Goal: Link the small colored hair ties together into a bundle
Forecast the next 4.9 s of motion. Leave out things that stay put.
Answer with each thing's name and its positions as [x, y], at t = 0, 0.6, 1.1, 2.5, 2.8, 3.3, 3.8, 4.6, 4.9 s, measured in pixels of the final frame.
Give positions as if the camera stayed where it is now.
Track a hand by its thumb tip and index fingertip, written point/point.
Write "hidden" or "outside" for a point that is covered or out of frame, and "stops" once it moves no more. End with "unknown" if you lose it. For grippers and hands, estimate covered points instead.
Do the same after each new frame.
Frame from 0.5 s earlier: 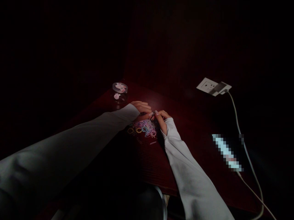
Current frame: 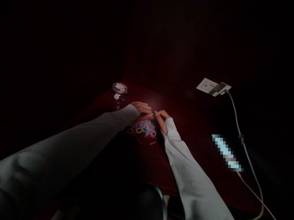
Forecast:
small pink hair tie: [154, 113] [154, 114] [153, 115] [155, 113] [158, 112] [162, 111] hidden hidden hidden
left hand: [151, 114]/[148, 118] [152, 117]/[148, 118] [152, 116]/[147, 118] [151, 112]/[147, 115] [150, 110]/[146, 114] [151, 112]/[147, 116] [149, 110]/[145, 114] stops
right hand: [153, 111]/[153, 119] [151, 112]/[152, 120] [150, 113]/[151, 120] [157, 111]/[157, 119] [165, 109]/[165, 117] [163, 110]/[161, 113] [169, 114]/[167, 115] [167, 119]/[163, 121] [158, 118]/[154, 118]

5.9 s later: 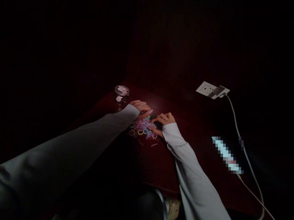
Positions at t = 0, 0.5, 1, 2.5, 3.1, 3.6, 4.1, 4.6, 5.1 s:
small pink hair tie: hidden [150, 125] [151, 121] [154, 118] [153, 118] [154, 119] [176, 111] hidden hidden
left hand: [151, 110]/[143, 115] [150, 110]/[144, 116] [152, 116]/[150, 118] [151, 115]/[144, 119] [152, 115]/[152, 117] [153, 116]/[148, 118] [153, 114]/[147, 117] [150, 110]/[146, 115] [151, 110]/[145, 115]
right hand: [147, 126]/[149, 123] [149, 126]/[149, 126] [152, 123]/[151, 123] [154, 120]/[153, 120] [153, 120]/[152, 120] [154, 120]/[152, 121] [179, 112]/[176, 113] [174, 118]/[172, 120] [164, 122]/[159, 121]

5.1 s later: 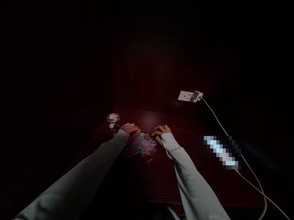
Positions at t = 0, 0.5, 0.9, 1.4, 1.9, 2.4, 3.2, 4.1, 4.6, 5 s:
left hand: [139, 129]/[136, 134] [139, 129]/[136, 135] [133, 123]/[133, 129] [134, 123]/[134, 131] [136, 124]/[134, 132] [137, 128]/[137, 134] [139, 127]/[137, 135] [141, 136]/[140, 136] stops
right hand: [155, 136]/[151, 136] [156, 131]/[152, 130] [140, 134]/[137, 131] [154, 129]/[152, 128] [146, 144]/[145, 142] [148, 153]/[144, 151] [143, 142]/[141, 141] [145, 140]/[143, 138] [145, 139]/[143, 137] [144, 137]/[143, 137]

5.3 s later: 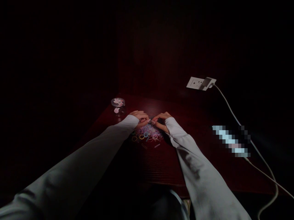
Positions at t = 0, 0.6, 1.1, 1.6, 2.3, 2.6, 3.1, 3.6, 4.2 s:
small pink hair tie: [151, 120] [152, 120] [152, 121] [155, 118] [167, 120] hidden hidden hidden hidden
left hand: [149, 121]/[146, 123] [149, 121]/[145, 123] [147, 121]/[143, 123] [148, 120]/[145, 122] [146, 114]/[142, 120] [145, 112]/[141, 119] [145, 112]/[140, 120] stops
right hand: [151, 122]/[151, 122] [151, 119]/[152, 123] [152, 120]/[154, 123] [159, 117]/[160, 121] [169, 117]/[170, 119] [175, 109]/[174, 114] [178, 115]/[180, 124] [176, 114]/[178, 123] [176, 116]/[178, 124]

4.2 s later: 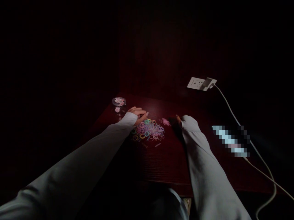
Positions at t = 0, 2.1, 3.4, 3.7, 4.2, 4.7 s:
right hand: [176, 116]/[178, 124] [165, 115]/[162, 119] [164, 118]/[165, 120] [156, 118]/[156, 121] [141, 133]/[140, 131] [146, 121]/[146, 121]

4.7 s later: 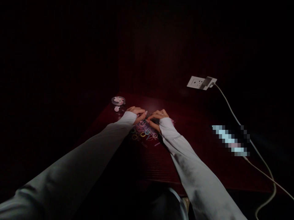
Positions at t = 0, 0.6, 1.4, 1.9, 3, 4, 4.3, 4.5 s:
small pink hair tie: [147, 120] [150, 117] stops
left hand: [146, 112]/[141, 118] [149, 114]/[140, 120] [149, 117]/[143, 121] [149, 117]/[146, 119] [149, 117]/[148, 120] [148, 116]/[148, 118] stops
right hand: [145, 120]/[146, 120] [148, 116]/[149, 119] [153, 113]/[154, 116] [152, 114]/[153, 118] [151, 115]/[152, 119] [149, 114]/[150, 120] [149, 114]/[151, 120] [152, 117]/[152, 121]

